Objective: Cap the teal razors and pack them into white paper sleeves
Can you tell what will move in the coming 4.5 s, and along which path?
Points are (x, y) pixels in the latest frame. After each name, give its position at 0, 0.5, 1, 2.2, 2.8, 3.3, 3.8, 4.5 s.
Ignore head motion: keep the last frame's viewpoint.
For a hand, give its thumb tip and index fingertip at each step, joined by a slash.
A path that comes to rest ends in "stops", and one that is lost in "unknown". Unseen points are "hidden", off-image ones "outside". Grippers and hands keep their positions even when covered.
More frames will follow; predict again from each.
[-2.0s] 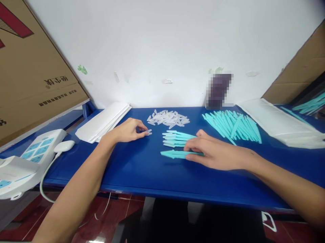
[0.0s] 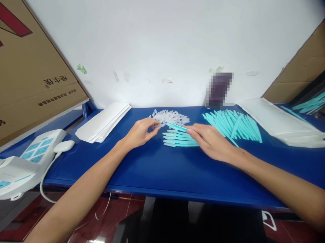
clear razor cap: (162, 125) (165, 127) (165, 131) hidden hidden hidden hidden hidden
bunch of capped teal razors: (180, 139) (180, 139) (180, 139) (180, 139) (180, 139) (182, 141) (178, 143) (190, 120)
white paper sleeve: (102, 121) (102, 121) (102, 121) (102, 121) (102, 121) (100, 121) (103, 120) (114, 84)
left hand: (159, 128)/(160, 126) (162, 131)/(164, 128) (164, 134)/(166, 131) (171, 136)/(171, 132) (167, 131)/(167, 126) (124, 110)/(119, 105) (119, 116)/(105, 107) (123, 92)/(126, 88)
right hand: (188, 131)/(184, 137) (188, 132)/(179, 127) (189, 133)/(182, 131) (185, 138)/(179, 134) (185, 136)/(183, 136) (188, 146)/(184, 130) (187, 151)/(184, 143) (181, 131)/(181, 131)

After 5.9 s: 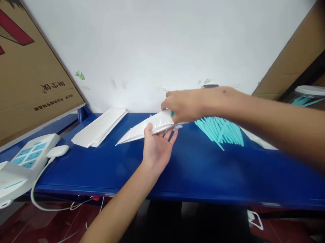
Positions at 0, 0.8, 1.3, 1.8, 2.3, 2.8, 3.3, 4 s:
white paper sleeve: (150, 127) (223, 124) (251, 123) (252, 126) stops
bunch of uncapped teal razors: hidden hidden hidden hidden (213, 131) (202, 154) (168, 155) (172, 157)
teal razor: hidden hidden hidden hidden hidden (192, 133) (192, 133) (192, 149)
left hand: (150, 121)/(161, 116) (234, 165)/(232, 174) (216, 155)/(215, 166) (174, 140)/(174, 147) (161, 138)/(161, 143) (155, 133)/(154, 138) (153, 130)/(153, 132) (165, 165)/(173, 149)

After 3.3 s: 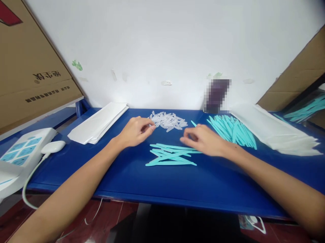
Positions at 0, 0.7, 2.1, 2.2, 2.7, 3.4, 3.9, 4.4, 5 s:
teal razor: (194, 124) (199, 150) hidden hidden hidden hidden hidden hidden hidden
left hand: (156, 128)/(155, 130) (168, 167)/(178, 149) (171, 175)/(166, 166) (173, 178)/(171, 163) (172, 171)/(175, 144) (165, 145)/(169, 137) (166, 149)/(168, 138) (166, 148)/(169, 137) (162, 137)/(165, 135)
right hand: (182, 140)/(189, 143) (200, 150)/(207, 154) (184, 152)/(183, 145) (183, 152)/(181, 144) (178, 155)/(173, 143) (179, 149)/(174, 142) (172, 149)/(171, 140) (178, 146)/(176, 140) (172, 142)/(173, 142)

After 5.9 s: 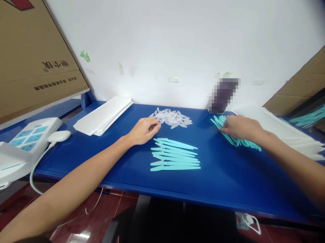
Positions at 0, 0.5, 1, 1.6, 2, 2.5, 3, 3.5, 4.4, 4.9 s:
teal razor: (223, 130) (186, 143) (184, 140) (177, 139) (178, 138) (178, 138) (178, 138) (178, 138) (180, 137) (186, 133)
left hand: (160, 126)/(159, 131) (155, 120)/(154, 126) (160, 128)/(160, 128) (161, 128)/(163, 124) (162, 129)/(163, 125) (163, 130)/(164, 125) (163, 130)/(164, 125) (163, 130)/(164, 125) (158, 128)/(163, 124) (161, 128)/(161, 129)
right hand: (220, 129)/(226, 133) (185, 141)/(190, 146) (184, 139)/(185, 140) (175, 140)/(174, 138) (175, 144)/(174, 134) (174, 151)/(172, 134) (174, 151)/(173, 134) (173, 157)/(172, 133) (183, 137)/(188, 140) (189, 136)/(192, 140)

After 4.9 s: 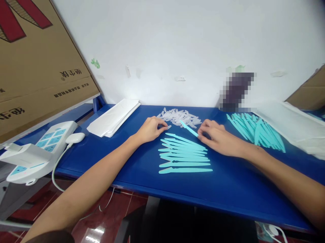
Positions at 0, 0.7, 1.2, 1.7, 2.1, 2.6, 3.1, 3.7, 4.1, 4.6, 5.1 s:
teal razor: (194, 133) (193, 126) (192, 130) (192, 135) stops
clear razor cap: (168, 127) (169, 123) (172, 126) (173, 132) (173, 132) (173, 132) (173, 132) (173, 132) hidden hidden hidden
teal razor: (184, 140) (184, 140) (184, 140) (184, 140) (186, 139) (190, 122) (188, 125) (187, 127) (187, 135) stops
clear razor cap: hidden hidden hidden hidden hidden (162, 126) (168, 123) (171, 127) hidden hidden hidden
teal razor: hidden hidden hidden hidden hidden (185, 143) (185, 143) (185, 143) (185, 143) (185, 143) (191, 124)
left hand: (168, 128)/(168, 129) (170, 124)/(167, 122) (174, 126)/(171, 125) (162, 125)/(165, 122) (164, 126)/(167, 126) (163, 127)/(162, 126) (168, 125)/(166, 126) (171, 128)/(170, 128) (174, 129)/(179, 125) (164, 126)/(170, 125) (161, 126)/(160, 124)
right hand: (198, 135)/(202, 140) (199, 130)/(198, 133) (196, 131)/(194, 133) (194, 137)/(195, 140) (196, 141)/(196, 143) (201, 127)/(199, 129) (200, 126)/(192, 127) (197, 129)/(189, 129) (192, 136)/(189, 137) (196, 144)/(195, 147) (200, 129)/(199, 131)

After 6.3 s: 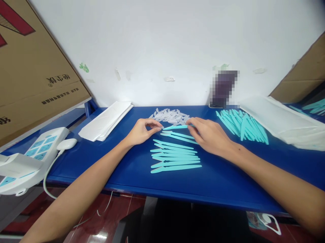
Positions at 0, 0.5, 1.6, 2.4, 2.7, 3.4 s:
teal razor: (180, 127) (180, 128) (178, 135) hidden hidden hidden
teal razor: (175, 144) (175, 144) (177, 145) (179, 122) (178, 124) (179, 135)
left hand: (162, 129)/(162, 128) (165, 130)/(165, 129) (152, 125)/(154, 123) (155, 122)/(158, 121) (156, 122)/(159, 122) (152, 124)/(158, 122)
right hand: (190, 127)/(187, 128) (187, 128)/(183, 129) (185, 145)/(191, 149) (192, 125)/(192, 127) (192, 125)/(192, 128) (185, 135)/(190, 135)

